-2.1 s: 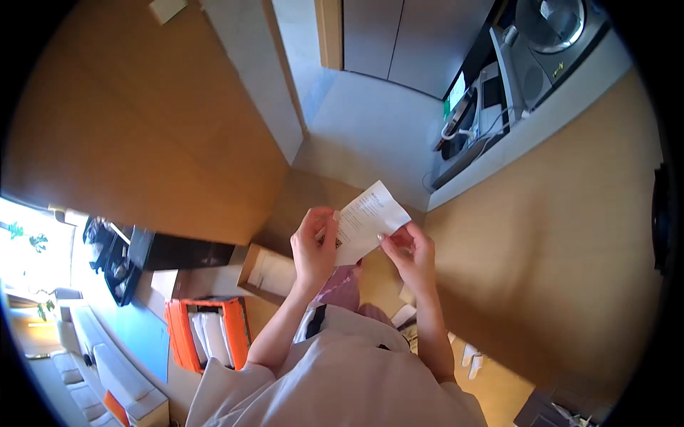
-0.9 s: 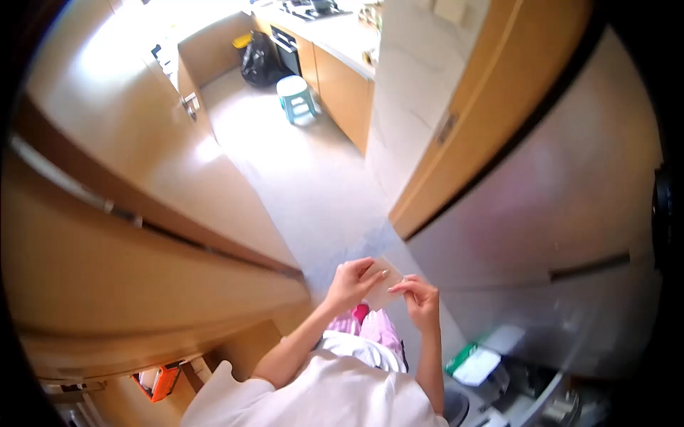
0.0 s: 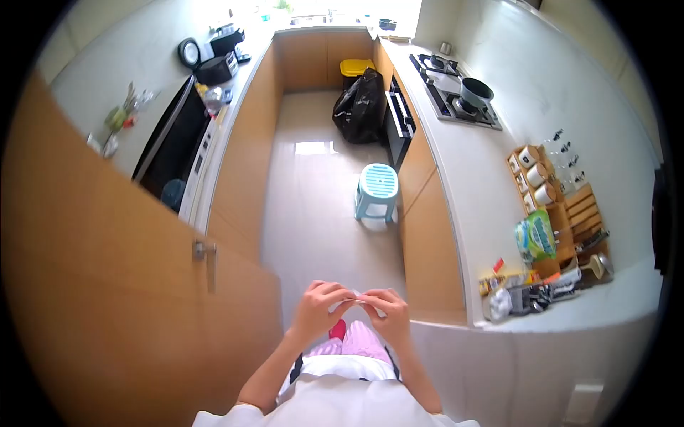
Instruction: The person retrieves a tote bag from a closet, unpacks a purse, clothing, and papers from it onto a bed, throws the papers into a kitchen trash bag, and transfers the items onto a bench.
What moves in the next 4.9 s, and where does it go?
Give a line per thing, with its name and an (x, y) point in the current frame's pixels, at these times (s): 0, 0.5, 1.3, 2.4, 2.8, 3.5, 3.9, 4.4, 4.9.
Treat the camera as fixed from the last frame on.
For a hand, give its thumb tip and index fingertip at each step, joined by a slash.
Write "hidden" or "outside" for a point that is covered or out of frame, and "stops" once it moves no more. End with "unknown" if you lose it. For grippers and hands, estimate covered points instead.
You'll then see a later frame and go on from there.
white paper receipt: (357, 298) (363, 103) (381, 67) (376, 92) hidden hidden hidden hidden hidden
left hand: (354, 301)/(351, 297) (304, 111)/(305, 109) (347, 57)/(351, 53) (367, 78)/(368, 81) (365, 81)/(368, 84) (361, 77)/(364, 82) (376, 199)/(383, 211) outside unknown
right hand: (361, 303)/(361, 297) (369, 105)/(370, 105) (381, 66)/(380, 69) (375, 91)/(374, 94) (365, 68)/(369, 69) (340, 65)/(347, 63) (316, 177)/(316, 193) outside unknown

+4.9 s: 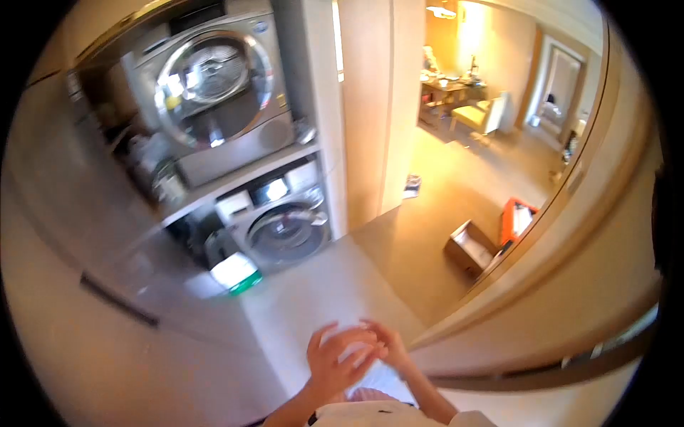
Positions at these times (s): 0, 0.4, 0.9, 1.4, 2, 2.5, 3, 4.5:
left hand: (378, 358)/(374, 356) (445, 219)/(445, 219) (419, 163)/(416, 162) (500, 135)/(502, 137) (510, 124)/(511, 126) (514, 132)/(512, 133) (524, 124)/(523, 125) (566, 107)/(567, 106)
right hand: (369, 338)/(368, 320) (472, 221)/(472, 218) (484, 157)/(485, 157) (516, 130)/(518, 127) (526, 130)/(527, 129) (538, 124)/(538, 124) (547, 122)/(548, 122) (566, 105)/(567, 106)

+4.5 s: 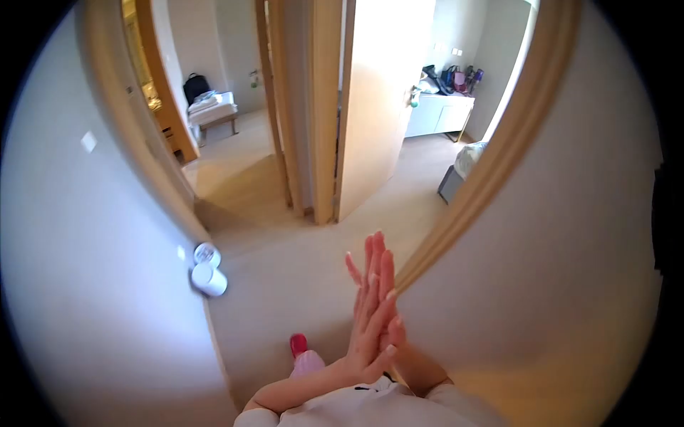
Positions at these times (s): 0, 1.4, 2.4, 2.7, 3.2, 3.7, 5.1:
blue denim tote bag: hidden (512, 108) (533, 125) (525, 132) (520, 141) (520, 131) (516, 119)
left hand: (394, 345)/(389, 291) (466, 107)/(467, 108) (505, 120)/(500, 119) (488, 125)/(484, 125) (492, 138)/(489, 136) (486, 129)/(492, 132) (492, 107)/(488, 106)
right hand: (394, 323)/(370, 251) (503, 153)/(508, 154) (542, 155)/(542, 159) (541, 162)/(540, 164) (534, 168)/(534, 167) (539, 167)/(534, 165) (547, 144)/(545, 144)

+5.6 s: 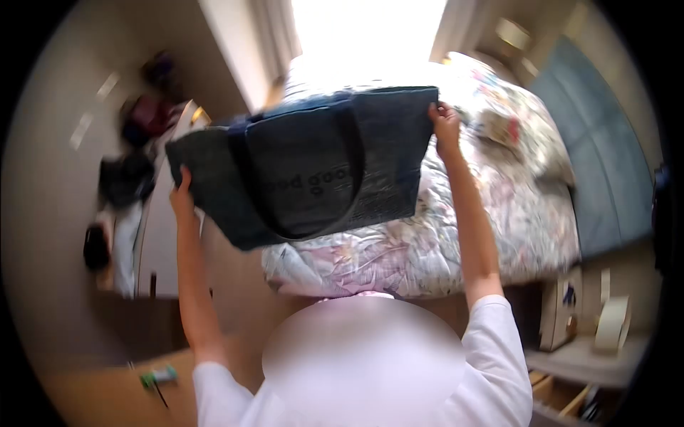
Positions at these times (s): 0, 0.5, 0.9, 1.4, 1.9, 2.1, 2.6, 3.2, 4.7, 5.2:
blue denim tote bag: (310, 169) (460, 231) (539, 303) (567, 289) (590, 302) (593, 302) (586, 304) (561, 338) (172, 312) (99, 235)
left hand: (186, 167)/(191, 176) (378, 222)/(377, 173) (536, 257)/(550, 237) (584, 263)/(587, 258) (598, 262)/(601, 265) (600, 275)/(606, 280) (591, 309)/(593, 323) (582, 351)/(587, 351) (133, 312)/(130, 314) (92, 230)/(90, 239)
right hand: (427, 101)/(424, 98) (480, 216)/(500, 196) (548, 365)/(558, 376) (552, 314)/(552, 312) (596, 348)/(597, 341) (597, 319)/(597, 313) (580, 303)/(581, 305) (545, 377)/(543, 388) (162, 244)/(166, 246) (128, 186)/(132, 162)

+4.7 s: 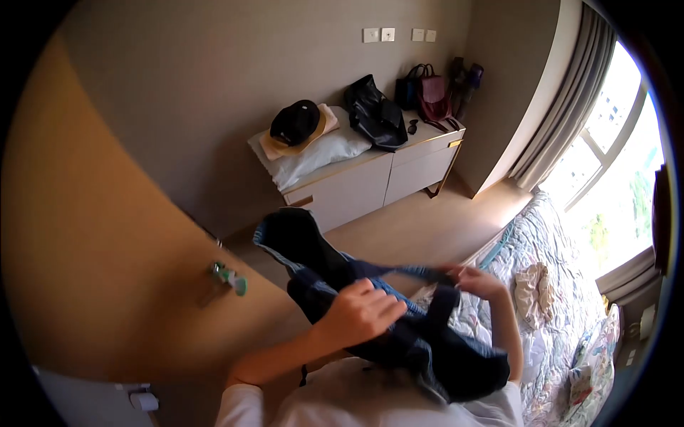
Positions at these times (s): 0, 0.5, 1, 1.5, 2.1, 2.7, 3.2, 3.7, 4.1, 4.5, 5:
blue denim tote bag: (385, 320) (384, 138) (378, 60) (370, 74) (380, 73) (387, 90) (382, 112) (383, 126) (393, 102) (383, 133) (384, 120)
small black quilted purse: (389, 113) (389, 113) (389, 111) (390, 110) (417, 93) (420, 95) (396, 101) (391, 114) (390, 122) stops
left hand: (390, 306)/(390, 308) (392, 128)/(376, 127) (351, 54)/(347, 58) (355, 71)/(352, 73) (368, 69)/(365, 70) (367, 83)/(360, 83) (365, 101)/(358, 101) (362, 114)/(356, 113) (386, 103)/(374, 93) (403, 148)/(396, 134) (345, 111)/(333, 117)
right hand: (462, 276)/(442, 263) (451, 153)/(469, 141) (434, 128)/(434, 132) (377, 116)/(400, 111) (420, 92)/(415, 96) (423, 92)/(419, 94) (391, 101)/(405, 93) (386, 111)/(398, 100) (414, 113)/(418, 115) (415, 130)/(418, 131) (420, 120)/(419, 115)

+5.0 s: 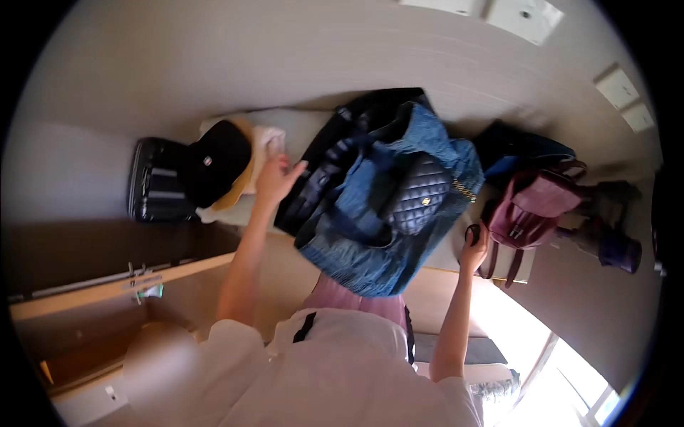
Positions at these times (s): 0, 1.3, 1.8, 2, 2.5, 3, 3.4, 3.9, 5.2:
small black quilted purse: (418, 194) (418, 194) (418, 194) (418, 194) (466, 211) (435, 188) (444, 199) (453, 205) (335, 408)
dark sunglasses: (471, 238) (473, 261) (473, 261) (473, 261) (473, 261) (473, 261) (465, 259) hidden hidden
left hand: (306, 163)/(287, 158) (314, 221)/(310, 222) (317, 207)/(309, 189) (316, 186)/(308, 176) (328, 192)/(305, 166) (440, 207)/(416, 193) (449, 211)/(429, 200) (436, 256)/(426, 228) (257, 419)/(251, 419)
right hand: (472, 227)/(481, 218) (357, 194)/(361, 190) (354, 186)/(368, 177) (347, 190)/(367, 174) (464, 223)/(494, 229) (429, 234)/(438, 216) (465, 264)/(474, 255) (449, 188)/(456, 184) (296, 396)/(288, 395)

